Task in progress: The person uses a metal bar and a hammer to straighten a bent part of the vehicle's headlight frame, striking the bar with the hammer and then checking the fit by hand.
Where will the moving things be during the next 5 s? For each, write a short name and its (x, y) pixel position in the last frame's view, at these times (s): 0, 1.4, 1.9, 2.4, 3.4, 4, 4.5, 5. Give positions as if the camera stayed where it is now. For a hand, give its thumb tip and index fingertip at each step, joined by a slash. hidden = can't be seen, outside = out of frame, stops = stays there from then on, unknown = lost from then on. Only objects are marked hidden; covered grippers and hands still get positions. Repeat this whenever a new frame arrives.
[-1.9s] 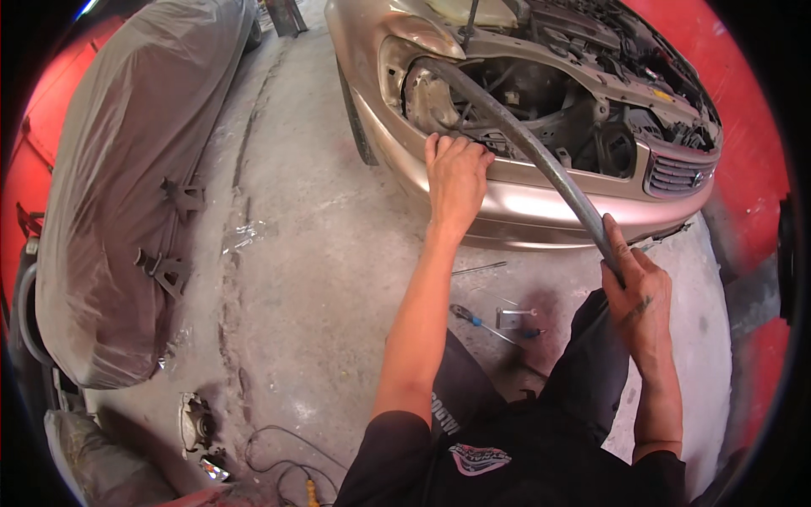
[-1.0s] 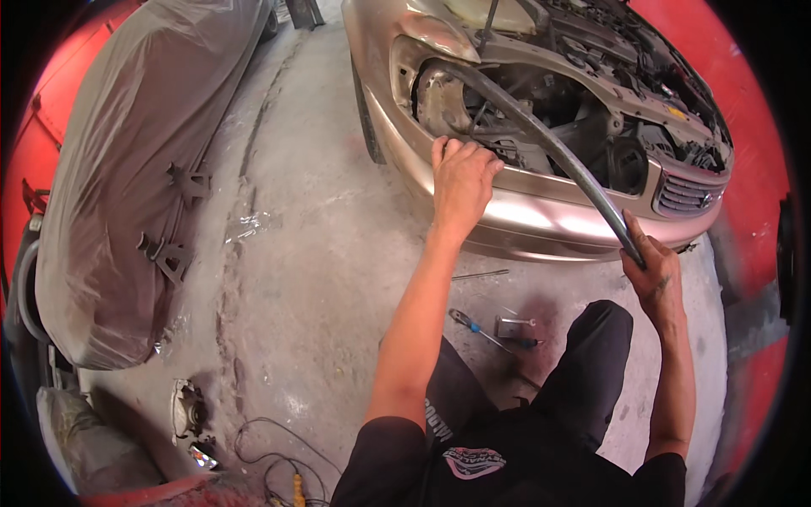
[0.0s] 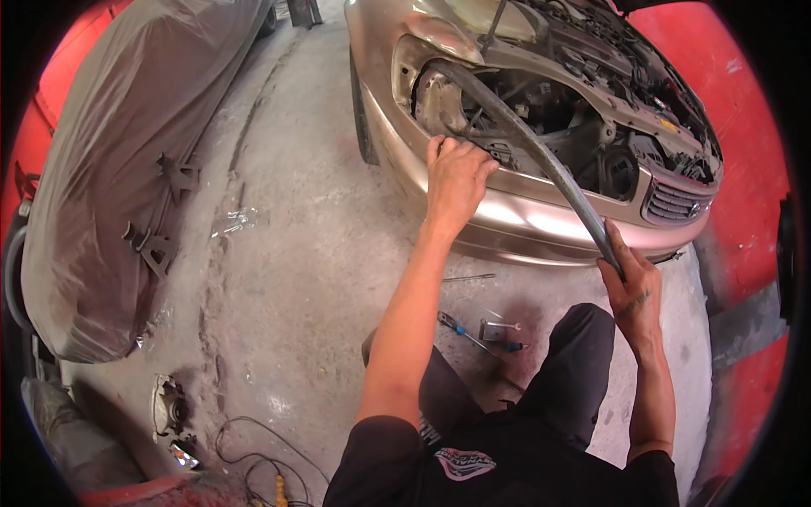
long curved metal pry bar: (539, 151) (550, 141) (542, 147) (539, 149) (538, 137) (527, 190) (549, 213) (545, 216)
left hand: (494, 164)/(489, 164) (492, 165)/(487, 165) (492, 163)/(486, 162) (490, 164)/(486, 163) (491, 164)/(488, 164) (476, 164)/(470, 161) (449, 128)/(431, 94) (433, 102)/(424, 81)
right hand: (606, 268)/(611, 222) (619, 231)/(618, 192) (612, 253)/(615, 209) (606, 259)/(610, 213) (608, 234)/(609, 195) (573, 299)/(585, 257) (588, 330)/(602, 292) (591, 320)/(603, 287)

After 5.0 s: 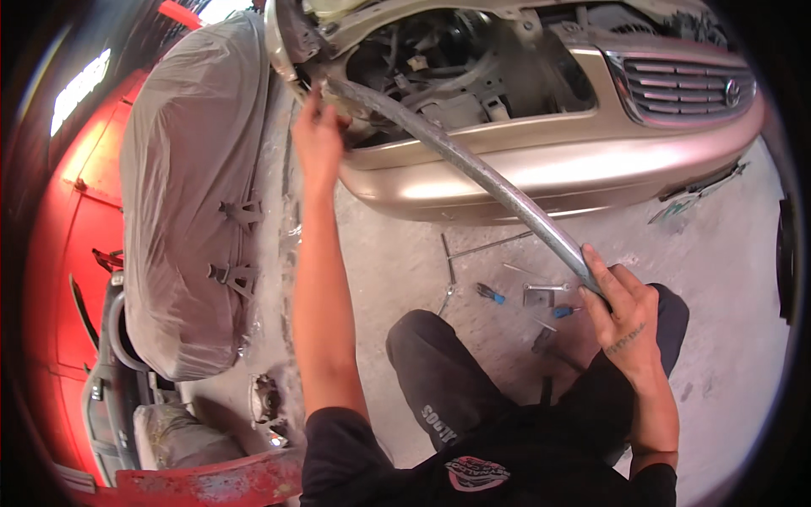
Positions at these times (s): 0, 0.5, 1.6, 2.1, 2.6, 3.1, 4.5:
long curved metal pry bar: (475, 171) (432, 141) (425, 109) (419, 106) (437, 91) (423, 93) (444, 80)
left hand: (333, 106)/(324, 89) (382, 124)/(385, 118) (384, 122)/(385, 115) (384, 122)/(385, 115) (386, 122)/(389, 122) stops
right hand: (586, 293)/(587, 246) (545, 263)/(534, 210) (540, 208)/(517, 151) (537, 199)/(507, 139) (561, 177)/(525, 124) (556, 191)/(528, 132) (577, 168)/(542, 109)

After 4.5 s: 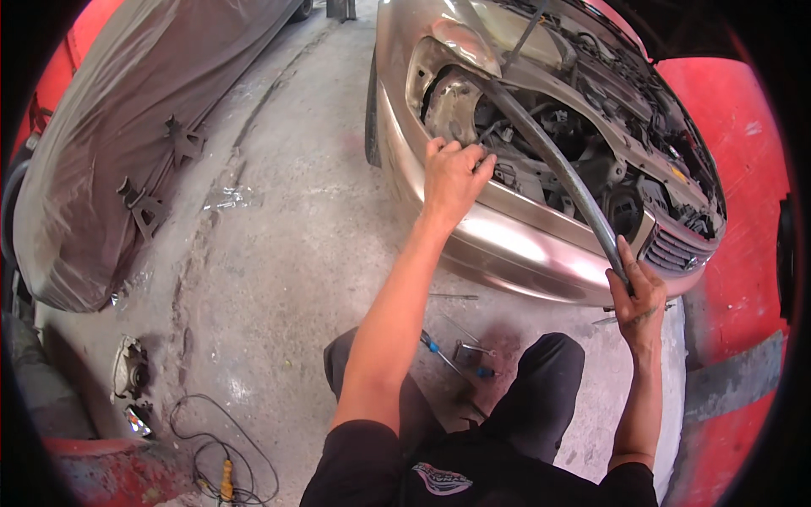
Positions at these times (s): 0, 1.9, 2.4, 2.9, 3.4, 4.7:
long curved metal pry bar: (563, 170) (545, 167) (547, 161) (551, 162) (556, 150) (553, 161)
right hand: (613, 277)/(621, 236) (594, 284)/(604, 247) (600, 269)/(608, 233) (608, 277)/(617, 239) (616, 265)/(622, 228) (608, 275)/(617, 241)

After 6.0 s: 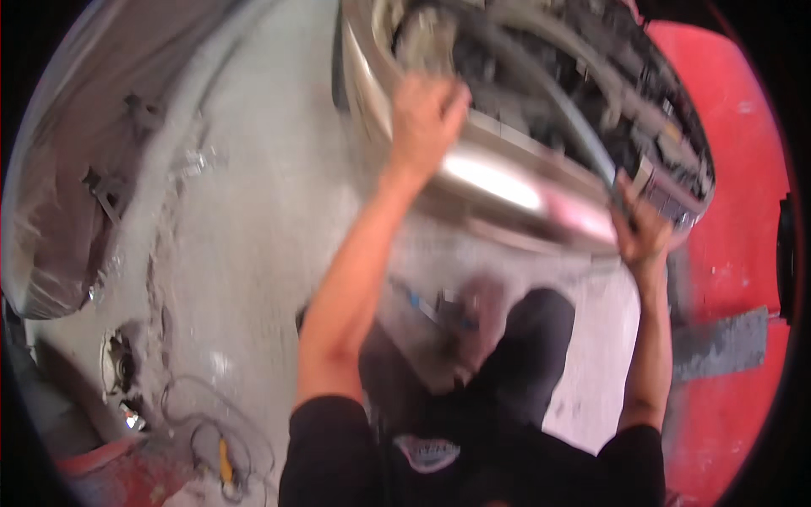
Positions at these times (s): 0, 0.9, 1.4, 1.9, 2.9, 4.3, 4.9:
long curved metal pry bar: (558, 99) (620, 170) (550, 98) (545, 109) (552, 107) (550, 112) (552, 117)
ball-peen hammer: (459, 365) (469, 371) (470, 357) (384, 288) (317, 161) outside outside
left hand: (459, 97)/(445, 95) (462, 356)/(465, 350) (468, 342)/(466, 328) (405, 284)/(389, 263) (355, 172)/(327, 150) outside (362, 14)/outside
right hand: (616, 207)/(619, 173) (627, 208)/(628, 179) (609, 217)/(617, 173) (600, 232)/(611, 185) (612, 224)/(620, 180) (607, 232)/(618, 188) (607, 244)/(620, 200)

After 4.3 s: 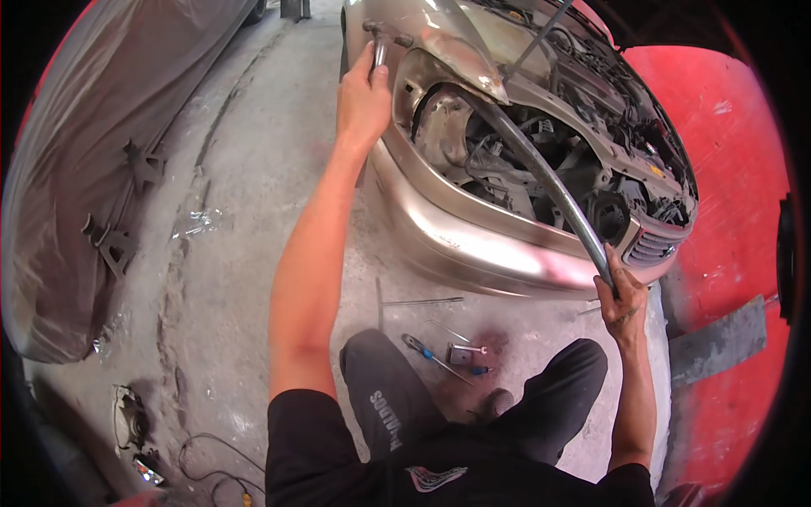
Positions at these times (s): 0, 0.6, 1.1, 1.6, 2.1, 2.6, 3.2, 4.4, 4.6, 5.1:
long curved metal pry bar: (549, 180) (550, 184) (549, 176) (549, 175) (548, 179) (544, 182) (553, 181) (549, 160) (554, 159) (554, 180)
ball-peen hammer: (375, 79) (372, 102) (373, 83) (386, 78) (386, 85) (375, 98) (342, 95) (362, 98) stops
left hand: (382, 70)/(372, 50) (375, 91)/(366, 70) (379, 76)/(367, 50) (388, 76)/(376, 52) (387, 75)/(373, 49) (374, 85)/(367, 64) (347, 80)/(335, 58) (364, 90)/(356, 71) (361, 88)/(355, 70) (362, 82)/(356, 65)

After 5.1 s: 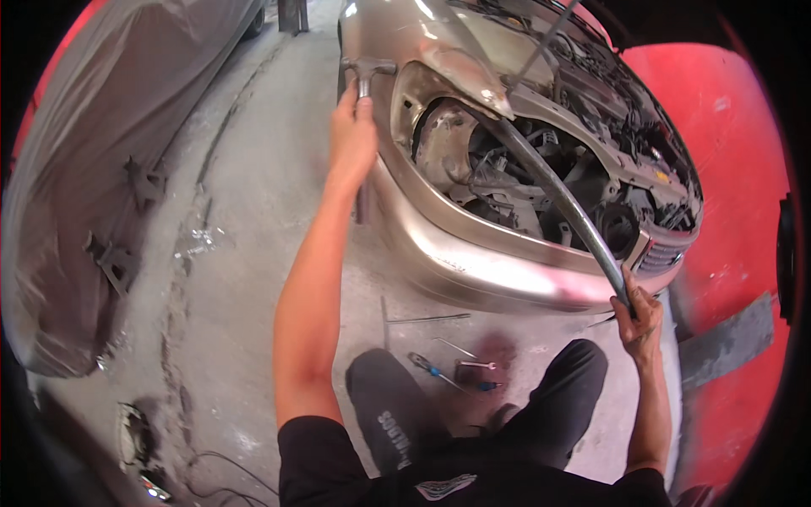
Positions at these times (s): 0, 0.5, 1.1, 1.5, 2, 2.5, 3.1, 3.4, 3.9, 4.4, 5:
long curved metal pry bar: (559, 194) (547, 200) (540, 198) (541, 199) (546, 205) (554, 206) (564, 212) (555, 208) (553, 191) stops
ball-peen hammer: (362, 117) (355, 99) (360, 91) (351, 89) (354, 90) (373, 106) (391, 262) (400, 266) (407, 198) (392, 142) (415, 148)
left hand: (358, 99)/(351, 81) (364, 76)/(357, 56) (368, 72)/(360, 52) (364, 66)/(355, 49) (367, 73)/(357, 52) (379, 92)/(373, 71) (397, 249)/(387, 236) (406, 253)/(384, 231) (403, 184)/(402, 163) (391, 119)/(399, 116) (405, 125)/(411, 123)
right hand: (618, 301)/(626, 263) (609, 304)/(617, 265) (606, 306)/(613, 266) (601, 307)/(612, 266) (603, 306)/(612, 267) (607, 306)/(614, 266) (607, 314)/(618, 275) (606, 310)/(616, 270) (608, 295)/(615, 256) stops

